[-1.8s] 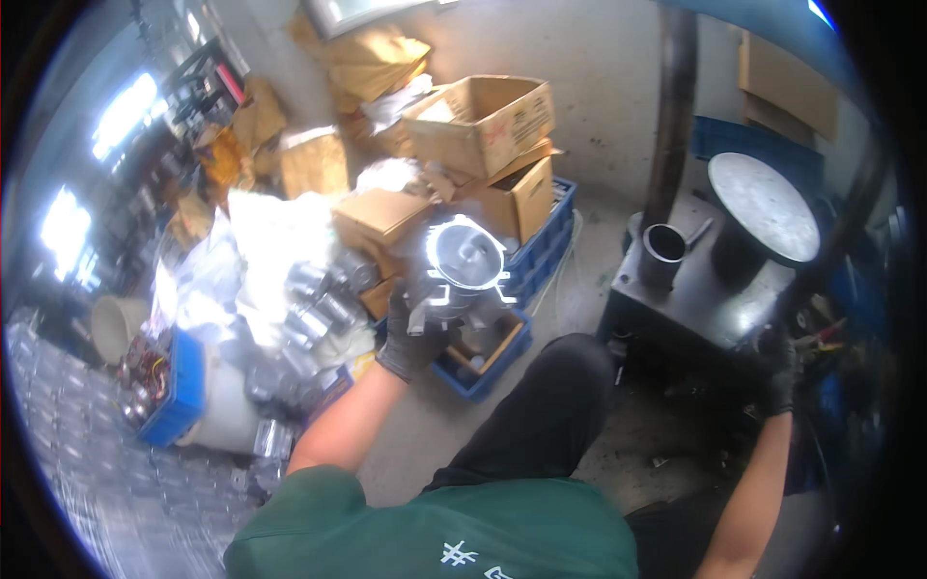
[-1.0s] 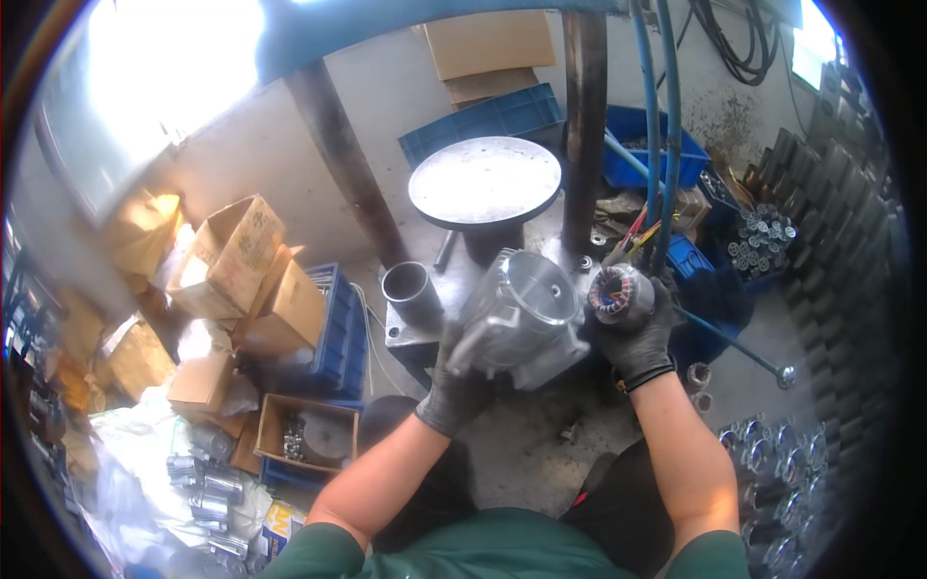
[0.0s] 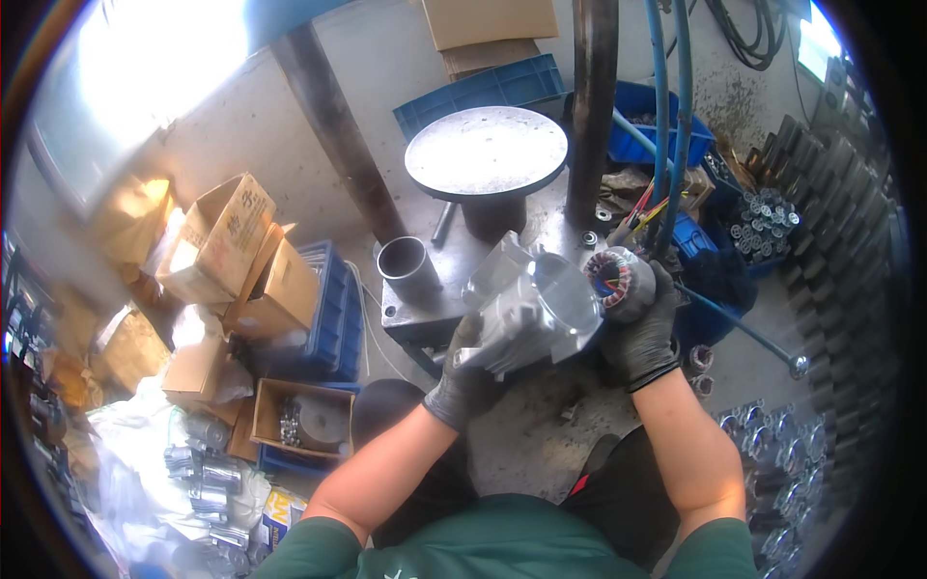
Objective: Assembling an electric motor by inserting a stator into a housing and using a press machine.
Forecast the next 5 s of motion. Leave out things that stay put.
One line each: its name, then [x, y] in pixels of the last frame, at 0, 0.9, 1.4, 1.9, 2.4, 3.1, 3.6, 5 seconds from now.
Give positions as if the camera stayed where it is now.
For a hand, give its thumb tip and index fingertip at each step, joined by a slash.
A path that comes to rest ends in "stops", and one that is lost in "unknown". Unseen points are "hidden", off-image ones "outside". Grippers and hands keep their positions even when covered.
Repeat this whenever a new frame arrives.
aluminium motor housing: [530, 310] [542, 348] [545, 350] [547, 352] [545, 352] [549, 360] [548, 359] [539, 371]
copper-wound stator: [618, 282] [619, 301] [613, 314] [609, 322] [605, 322] [611, 338] [611, 334] [596, 356]
left hand: [466, 307]/[518, 299] [491, 331]/[547, 355] [492, 329]/[549, 356] [497, 325]/[550, 352] [480, 328]/[555, 357] [501, 330]/[558, 365] [506, 328]/[561, 364] [498, 343]/[556, 352]
right hand: [659, 258]/[619, 247] [624, 300]/[630, 252] [618, 321]/[621, 269] [619, 331]/[609, 276] [611, 337]/[597, 276] [605, 375]/[599, 286] [601, 359]/[599, 288] [583, 391]/[579, 318]

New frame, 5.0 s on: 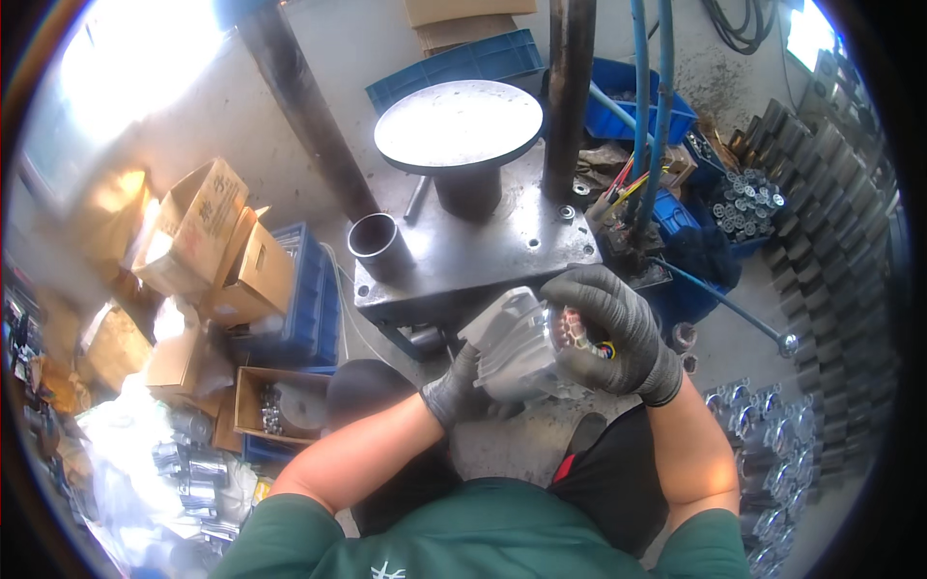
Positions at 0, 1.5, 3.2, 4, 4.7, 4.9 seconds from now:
aluminium motor housing: [516, 347] [463, 82] stops
copper-wound stator: [574, 330] [474, 34] hidden hidden hidden hidden
steel pressing sleeve: [381, 248] [381, 248] outside [441, 8] stops
blue press lever with ball knob: [733, 307] hidden [727, 301] [728, 297] [718, 318] [716, 317]
left hand: [473, 319]/[534, 328] [579, 342]/[571, 307] [469, 7]/outside [467, 35]/[428, 28] [471, 39]/[430, 36] [472, 50]/[422, 39]
right hand: [562, 368]/[555, 290] [465, 65]/[459, 16] [722, 354]/[727, 335] [726, 352]/[719, 328] [717, 389]/[712, 372] [720, 389]/[714, 374]

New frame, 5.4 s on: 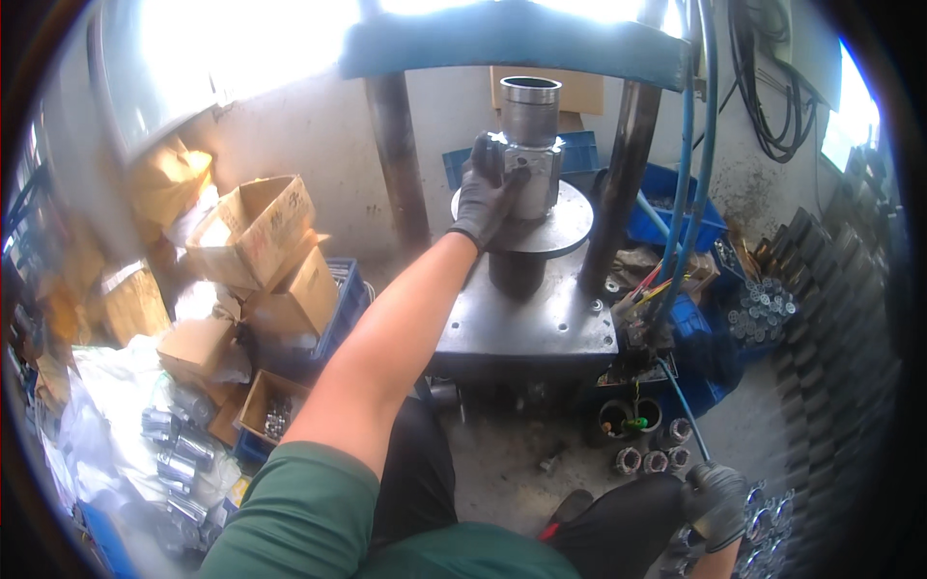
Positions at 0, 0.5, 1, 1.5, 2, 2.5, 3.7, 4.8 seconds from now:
right hand: [690, 488]/[693, 482] [697, 479]/[705, 483] [701, 478]/[709, 483] [704, 474]/[712, 480] [703, 478]/[706, 475] [713, 487]/[710, 481] [711, 482]/[707, 475] [721, 467]/[714, 460]

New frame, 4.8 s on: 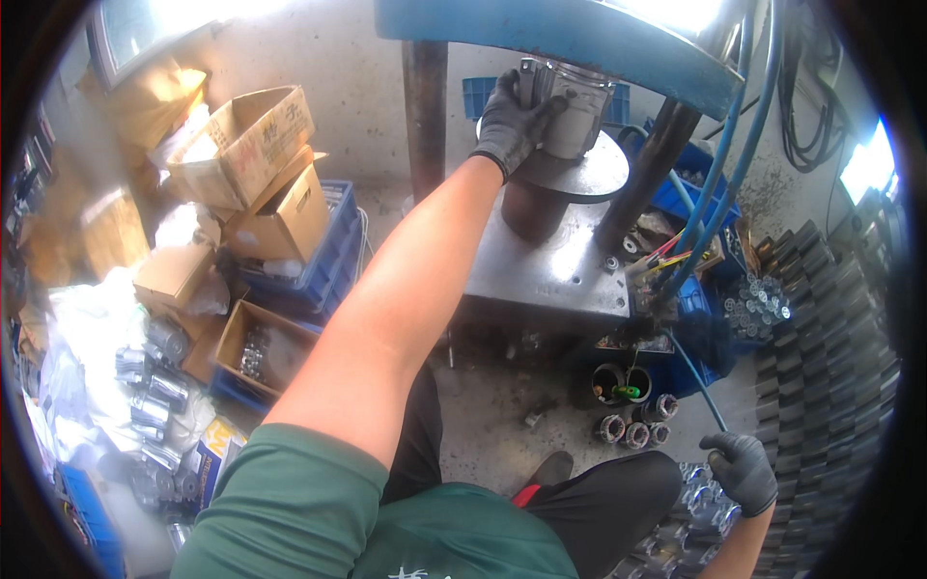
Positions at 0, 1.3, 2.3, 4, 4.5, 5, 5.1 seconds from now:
aluminium motor housing: [568, 113] [569, 112] [578, 115] [593, 116] stops
blue press lever with ball knob: [701, 384] [702, 379] [743, 304] hidden hidden hidden hidden
left hand: [567, 104]/[511, 74] [567, 103]/[512, 75] [564, 88]/[557, 38] unknown
right hand: [714, 458]/[708, 449] [725, 445]/[719, 432] [780, 232]/[786, 236] [763, 214]/[762, 213] [752, 221]/[756, 222] [727, 355]/[736, 344] [709, 372]/[716, 360]

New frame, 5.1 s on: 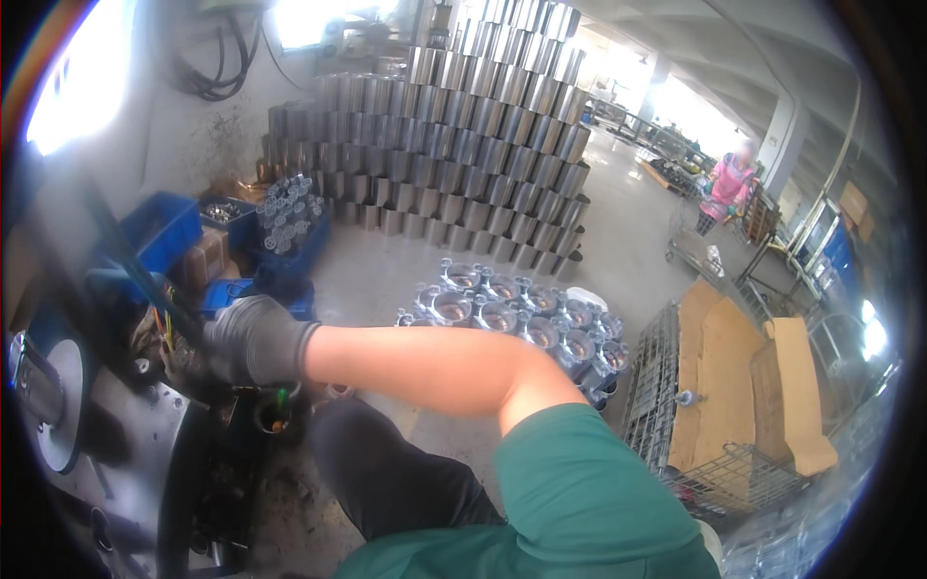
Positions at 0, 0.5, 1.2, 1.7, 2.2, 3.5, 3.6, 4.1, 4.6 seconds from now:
aluminium motor housing: [35, 384] [35, 384] [38, 380] hidden [83, 421] [490, 436] [508, 435] [572, 430] [578, 437]
left hand: [100, 524]/[102, 523] [182, 463]/[187, 457] [192, 456]/[190, 447] [196, 454]/[194, 442] [195, 460]/[192, 449] [246, 537]/[240, 526] [247, 539]/[241, 528] [246, 543]/[243, 535] [241, 547]/[233, 541]
right hand: [224, 361]/[227, 341] [103, 397]/[108, 375] [49, 385]/[53, 383] unknown

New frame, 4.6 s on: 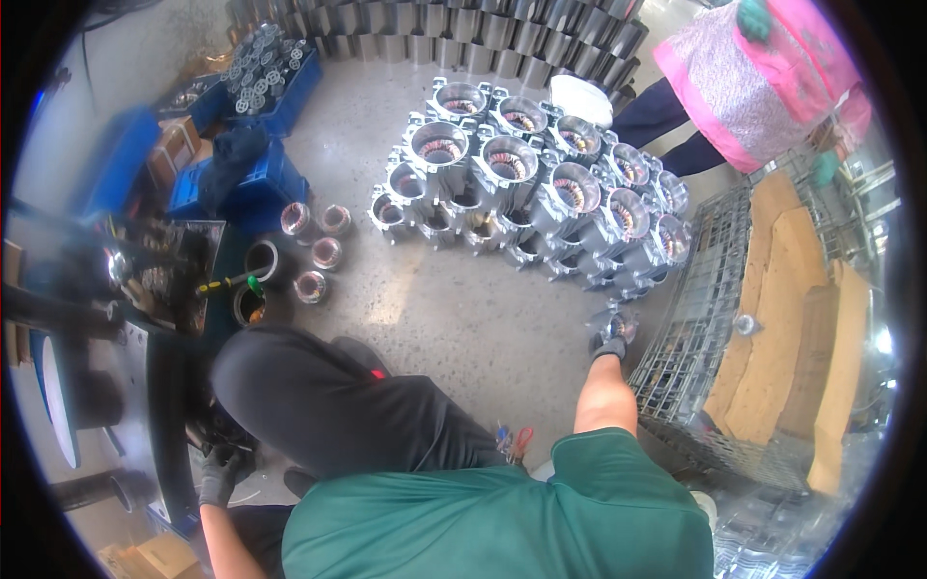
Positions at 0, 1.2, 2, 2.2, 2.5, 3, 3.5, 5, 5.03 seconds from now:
pair of copper-wound stators: [330, 237] [330, 237] [330, 237] [330, 237] [328, 236] [367, 238] [396, 316] [446, 337] [447, 337]
left hand: [239, 457]/[234, 451] [252, 449]/[243, 437] [268, 461]/[258, 449] [274, 457]/[264, 442] [274, 462]/[265, 446] [278, 453]/[271, 437] [278, 452]/[267, 435] stops
right hand: [620, 326]/[616, 322] [549, 312]/[529, 327] [347, 247]/[351, 229] [354, 242]/[361, 213] [356, 253]/[358, 215] [391, 244]/[391, 219] [424, 335]/[418, 317] [432, 347]/[447, 338] [431, 347]/[447, 337]

